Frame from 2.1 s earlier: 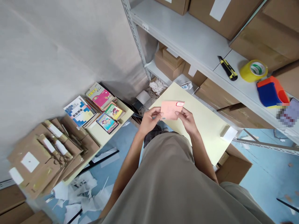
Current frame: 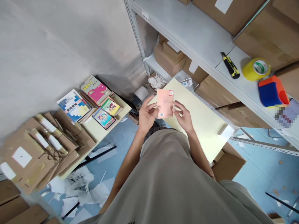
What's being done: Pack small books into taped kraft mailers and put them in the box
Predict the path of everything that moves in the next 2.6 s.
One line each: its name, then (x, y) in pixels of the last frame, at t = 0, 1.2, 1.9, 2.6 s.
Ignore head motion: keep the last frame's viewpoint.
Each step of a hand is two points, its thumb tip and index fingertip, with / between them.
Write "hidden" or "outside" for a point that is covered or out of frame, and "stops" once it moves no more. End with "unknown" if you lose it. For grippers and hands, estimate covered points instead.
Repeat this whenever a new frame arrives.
small pink book: (165, 103) (170, 105) (171, 96) (170, 93)
left hand: (161, 107)/(155, 96) (161, 103)/(158, 103) (166, 98)/(168, 95) (143, 97)/(144, 96)
right hand: (173, 109)/(172, 103) (174, 109)/(172, 105) (173, 98)/(175, 98) (153, 89)/(154, 89)

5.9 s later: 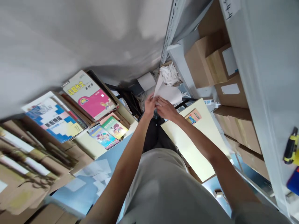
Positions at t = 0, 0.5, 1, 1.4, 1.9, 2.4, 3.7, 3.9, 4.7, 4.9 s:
small pink book: (193, 117) (193, 117) (193, 117) (193, 117) (193, 117) (193, 117) (191, 117) (190, 116) (206, 157) (203, 155)
white foam wrapping sheet: (166, 92) (161, 90) (184, 79) outside (204, 143) (189, 137) (185, 138) (186, 138) (183, 131) (183, 131)
left hand: (160, 96)/(156, 95) (158, 102)/(157, 102) (180, 114)/(164, 116) outside/(273, 215) (210, 167)/(216, 171) (192, 152)/(194, 140) (188, 115)/(190, 109) (187, 113)/(187, 109) (207, 152)/(202, 148) (203, 150)/(200, 147)
right hand: (157, 109)/(151, 107) (176, 91)/(177, 81) (246, 110)/(233, 80) outside (236, 178)/(232, 164) (207, 160)/(208, 157) (186, 126)/(182, 129) (186, 125)/(184, 130) (212, 160)/(204, 156) (206, 157)/(203, 156)

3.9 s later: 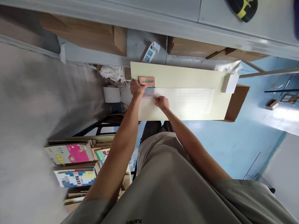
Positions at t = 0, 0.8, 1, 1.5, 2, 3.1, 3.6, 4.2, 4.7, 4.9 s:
small pink book: (148, 86) (194, 104) (195, 102) (192, 101) (194, 100) (193, 98) (192, 100) (195, 98) (196, 100) (194, 103)
white foam wrapping sheet: (173, 103) (164, 100) (164, 100) (164, 100) (165, 100) (164, 100) (165, 99) (165, 97) (166, 99) (164, 99)
left hand: (144, 87)/(140, 83) (192, 99)/(186, 100) (192, 98)/(188, 99) (187, 99)/(185, 98) (191, 97)/(188, 96) (193, 102)/(188, 98) (192, 102)/(188, 97) (200, 108)/(198, 103) (198, 107)/(196, 106) (195, 110)/(192, 108)
right hand: (154, 97)/(156, 104) (204, 101)/(197, 103) (200, 102)/(199, 103) (208, 101)/(206, 101) (206, 104)/(204, 105) (194, 106)/(192, 107) (198, 93)/(198, 93) (199, 91)/(200, 95) (200, 97)/(194, 96) (195, 98)/(191, 93)

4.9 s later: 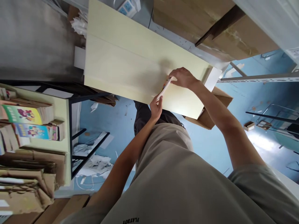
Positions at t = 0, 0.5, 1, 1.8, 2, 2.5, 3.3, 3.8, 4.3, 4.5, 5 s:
small pink book: (165, 88) (158, 85) stops
white foam wrapping sheet: (128, 70) (126, 68) (129, 74) (128, 76) (128, 76) (128, 76) (128, 76) (128, 76) (121, 67) stops
yellow and black utility knife: hidden hidden outside outside outside outside (169, 64) (162, 91) (154, 81) stops
left hand: (163, 96)/(163, 95) (153, 93)/(156, 98) unknown
right hand: (169, 83)/(167, 78) (155, 75)/(159, 69) (161, 75)/(157, 68) outside unknown

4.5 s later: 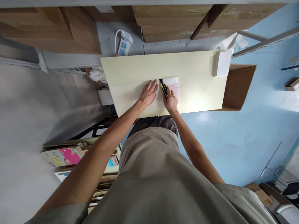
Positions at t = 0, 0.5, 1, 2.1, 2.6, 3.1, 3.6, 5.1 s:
small pink book: (174, 91) (174, 91) (174, 91) (174, 91) (174, 91) (174, 91) (174, 91) (182, 92)
white foam wrapping sheet: (139, 96) (139, 96) (139, 97) (142, 96) (142, 96) (170, 99) (170, 99) (181, 90)
yellow and black utility knife: (164, 88) (164, 88) (163, 90) (167, 110) (168, 115) (176, 88) outside outside
left hand: (159, 95)/(161, 84) (158, 94)/(161, 85) (159, 94)/(161, 85) (165, 102)/(161, 84) (163, 103)/(160, 83) (165, 100)/(167, 86) (158, 48)/(154, 10) (178, 99)/(175, 94)
right hand: (164, 94)/(167, 86) (164, 94)/(166, 86) (165, 98)/(165, 89) (169, 117)/(170, 109) (171, 122)/(170, 114) (175, 100)/(180, 83) outside (186, 92)/(186, 91)

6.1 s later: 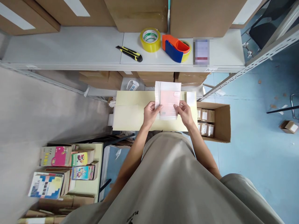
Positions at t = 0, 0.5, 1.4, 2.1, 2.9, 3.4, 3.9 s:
small pink book: (170, 103) (169, 98) (168, 109) (155, 109) (127, 108) (119, 103) (117, 102)
white foam wrapping sheet: (168, 100) (169, 95) (170, 106) (156, 108) (126, 107) (119, 102) (116, 102)
left hand: (164, 105)/(159, 105) (168, 107)/(167, 106) (159, 110)/(157, 105) (150, 111)/(149, 105) (123, 109)/(125, 106) unknown
right hand: (175, 104)/(176, 105) (165, 107)/(164, 103) (178, 107)/(174, 107) (161, 110)/(162, 105) (130, 107)/(137, 106) (122, 105)/(127, 104) (118, 109)/(124, 107)

